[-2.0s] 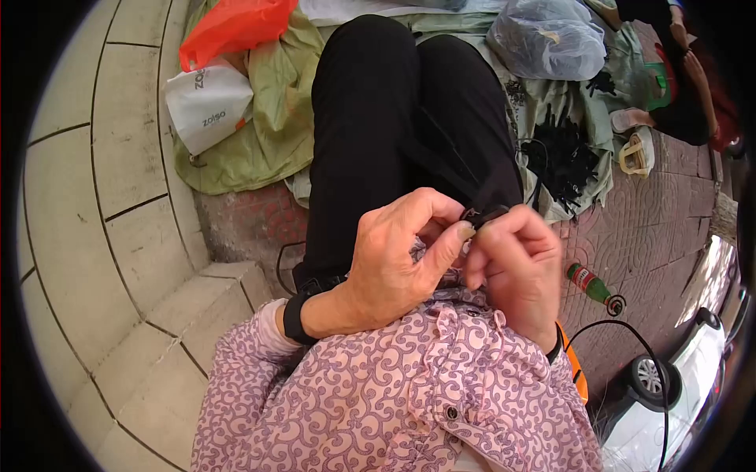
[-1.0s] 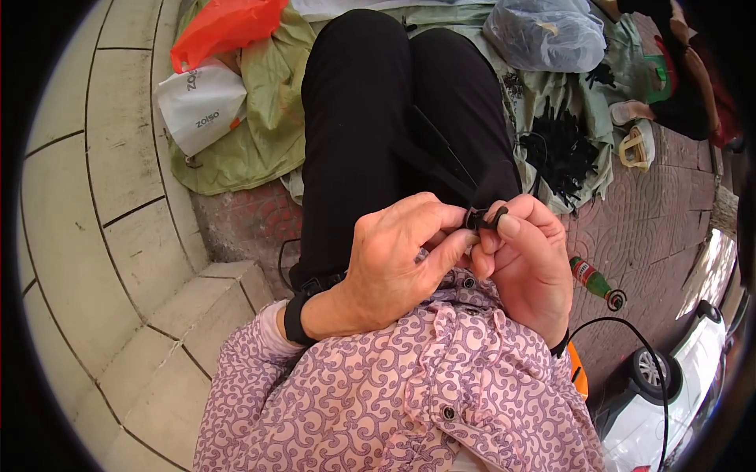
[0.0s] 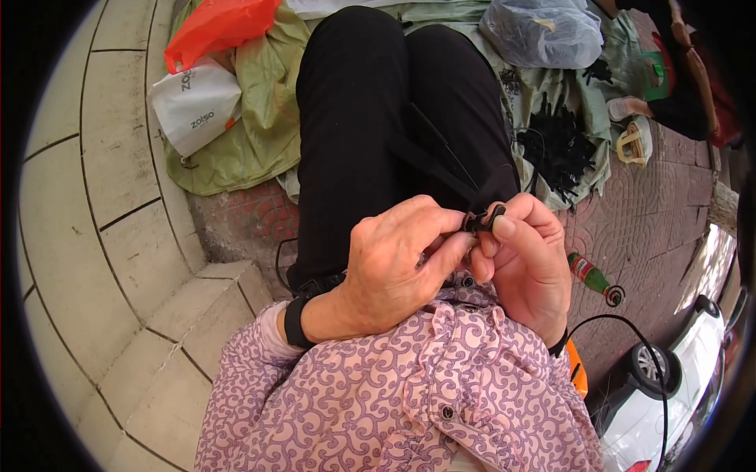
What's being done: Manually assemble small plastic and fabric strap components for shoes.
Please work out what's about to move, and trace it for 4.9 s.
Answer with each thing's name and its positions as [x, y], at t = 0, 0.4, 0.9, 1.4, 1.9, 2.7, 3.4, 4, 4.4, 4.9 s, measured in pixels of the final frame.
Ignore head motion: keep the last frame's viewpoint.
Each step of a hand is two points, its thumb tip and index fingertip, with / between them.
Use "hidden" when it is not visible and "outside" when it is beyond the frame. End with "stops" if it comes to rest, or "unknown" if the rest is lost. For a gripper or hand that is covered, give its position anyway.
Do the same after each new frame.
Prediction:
black strap with metal buckle: [481, 219] [478, 231] [471, 239] [467, 235] [462, 212] [468, 228] [471, 232] [446, 258] [451, 246] [448, 252]
left hand: [456, 235]/[458, 219] [463, 243]/[460, 230] [454, 247]/[455, 235] [449, 247]/[451, 234] [456, 243]/[454, 227] [446, 251]/[441, 246] [460, 261]/[436, 264] [464, 278]/[438, 267] [459, 262]/[438, 258] [439, 273]/[437, 272]
right hand: [505, 219]/[504, 225] [495, 236]/[502, 238] [484, 245]/[492, 243] [476, 241]/[483, 243] [483, 218]/[475, 217] [478, 230]/[478, 233] [485, 235]/[489, 240] [464, 239]/[469, 242] [485, 227]/[484, 237] [449, 294]/[459, 234]

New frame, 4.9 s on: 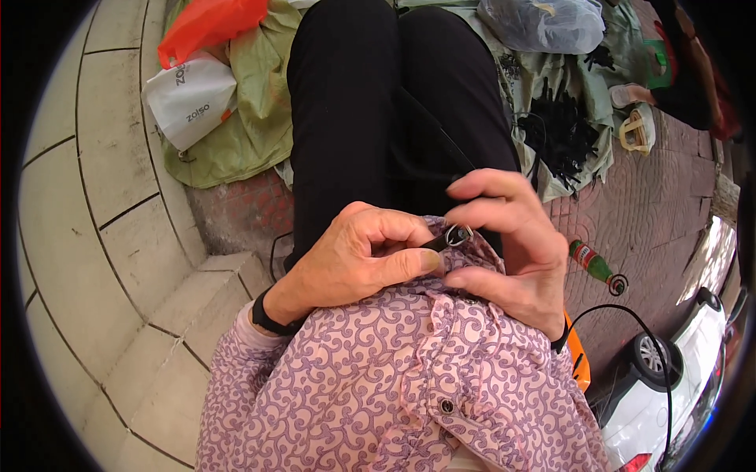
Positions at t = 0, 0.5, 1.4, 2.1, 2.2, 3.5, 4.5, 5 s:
black strap with metal buckle: [446, 240] [454, 275] hidden hidden hidden hidden hidden hidden
short black strap: hidden hidden hidden hidden hidden [458, 220] [465, 144] [470, 139]
small metal buckle: hidden hidden hidden hidden hidden [453, 169] [406, 142] [418, 141]
left hand: [437, 261]/[435, 260] [425, 290]/[415, 295] [399, 204]/[399, 222] [405, 180]/[413, 156] [398, 169]/[407, 134] [448, 180]/[449, 160] [402, 151]/[396, 150] [399, 141]/[408, 113]
right hand: [447, 283]/[456, 221] [443, 289]/[443, 270] [579, 158]/[586, 154] [506, 103]/[506, 100] [505, 103]/[505, 100] [470, 172]/[470, 151] [473, 173]/[462, 127] [479, 170]/[471, 111]

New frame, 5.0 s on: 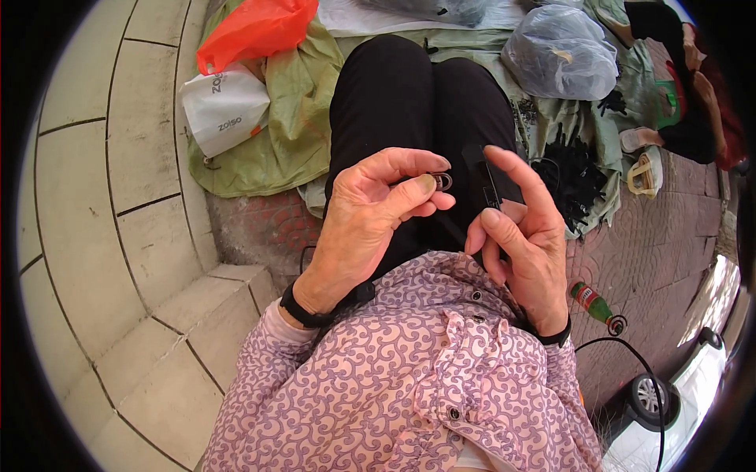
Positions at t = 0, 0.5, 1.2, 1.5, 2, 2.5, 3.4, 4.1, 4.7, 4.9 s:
short black strap: [487, 183] [483, 190] [467, 217] [465, 208] [472, 222] [458, 268] [455, 319] [456, 314] stops
small metal buckle: [442, 182] [445, 182] [452, 195] [469, 214] [465, 220] [445, 264] [448, 318] [452, 314] [452, 312] [450, 308]
left hand: [426, 180]/[435, 156] [429, 182]/[441, 163] [439, 205]/[447, 171] [456, 219]/[460, 179] [454, 215]/[448, 198] [431, 261]/[415, 265] [439, 311]/[421, 324] [438, 306]/[424, 322] [435, 303]/[426, 321] [434, 293]/[422, 318]
right hand: [492, 211]/[489, 158] [488, 208]/[478, 173] [486, 224]/[459, 237] [478, 224]/[458, 223] [461, 236]/[472, 203] [450, 279]/[462, 262] [437, 331]/[452, 315] [439, 322]/[451, 308] [441, 323]/[448, 307] [449, 315]/[453, 300]

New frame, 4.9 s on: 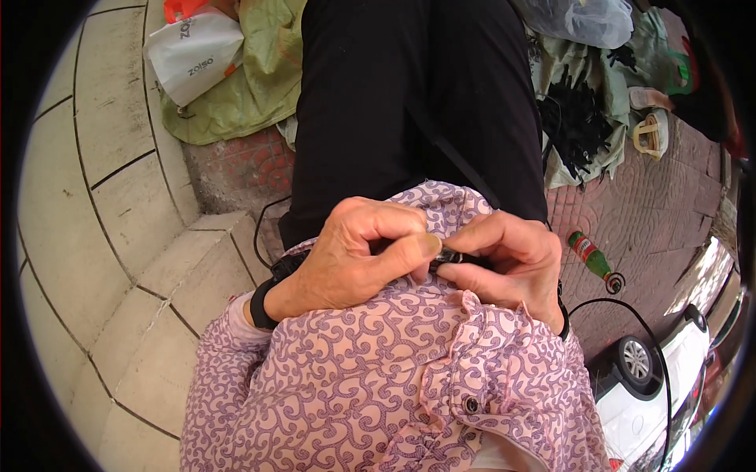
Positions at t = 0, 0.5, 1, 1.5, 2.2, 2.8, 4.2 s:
short black strap: [456, 257] [475, 213] [471, 216] [484, 198] [488, 195] [488, 197] [490, 183]
small metal buckle: [451, 256] [481, 212] [485, 212] [492, 200] [492, 200] [493, 206] [500, 195]
left hand: [432, 238]/[417, 268] [459, 234]/[465, 224] [463, 187]/[458, 188] [491, 165]/[463, 188] [488, 153]/[461, 189] [485, 151]/[453, 186] [487, 142]/[453, 171]
right hand: [449, 264]/[455, 246] [492, 229]/[481, 196] [485, 221]/[490, 180] [491, 218]/[499, 180] [484, 214]/[504, 193] [483, 214]/[501, 199] [490, 206]/[504, 194]

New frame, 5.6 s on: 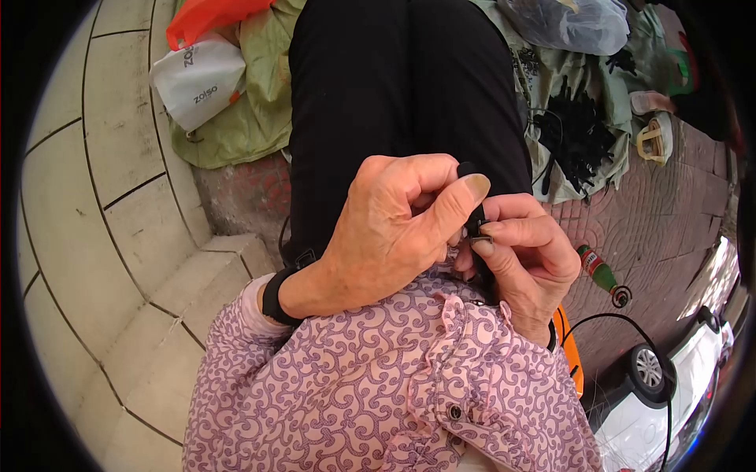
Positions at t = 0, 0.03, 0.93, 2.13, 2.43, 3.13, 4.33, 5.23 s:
short black strap: [475, 223] [474, 223] [478, 238] [472, 236] [478, 241] [482, 264] [485, 252] [488, 254]
small metal buckle: [481, 238] [480, 238] [480, 227] [474, 251] [481, 258] [485, 272] [489, 257] [492, 256]
left hand: [483, 185]/[453, 224] [481, 185]/[451, 223] [478, 207]/[449, 215] [477, 197]/[450, 238] [480, 198]/[454, 237] [491, 222]/[450, 240] [489, 230]/[456, 246] [483, 233]/[452, 243]
right hand: [476, 240]/[486, 229] [477, 239]/[486, 228] [471, 235]/[484, 226] [468, 255]/[476, 244] [471, 261]/[483, 248] [471, 275]/[485, 258] [478, 262]/[495, 248] [477, 261]/[492, 248]

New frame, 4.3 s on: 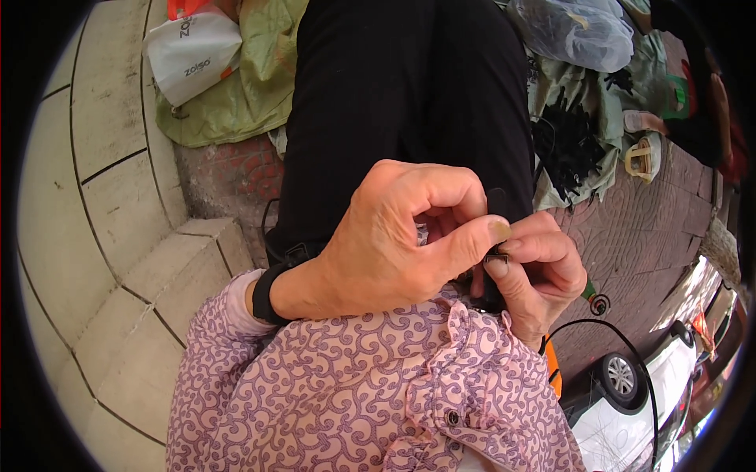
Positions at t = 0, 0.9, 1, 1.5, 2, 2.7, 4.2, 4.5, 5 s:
short black strap: [496, 250] [497, 252] [498, 253] [494, 234] [480, 234] [481, 221] [470, 225] [477, 231] [435, 224]
small metal buckle: [497, 256] [498, 255] [499, 254] [498, 231] [480, 232] [482, 221] [473, 201] [474, 212] [458, 224]
left hand: [505, 228]/[468, 242] [497, 231]/[464, 239] [494, 235]/[463, 240] [490, 242]/[480, 232] [474, 247]/[474, 224] [464, 239]/[471, 206] [456, 208]/[452, 184] [460, 222]/[456, 201] [454, 257]/[447, 223]
right hand: [485, 261]/[504, 247] [482, 260]/[500, 247] [482, 257]/[500, 247] [499, 234]/[509, 232] [486, 242]/[497, 232] [491, 230]/[494, 203] [478, 220]/[478, 189] [483, 220]/[483, 199] [459, 241]/[470, 227]

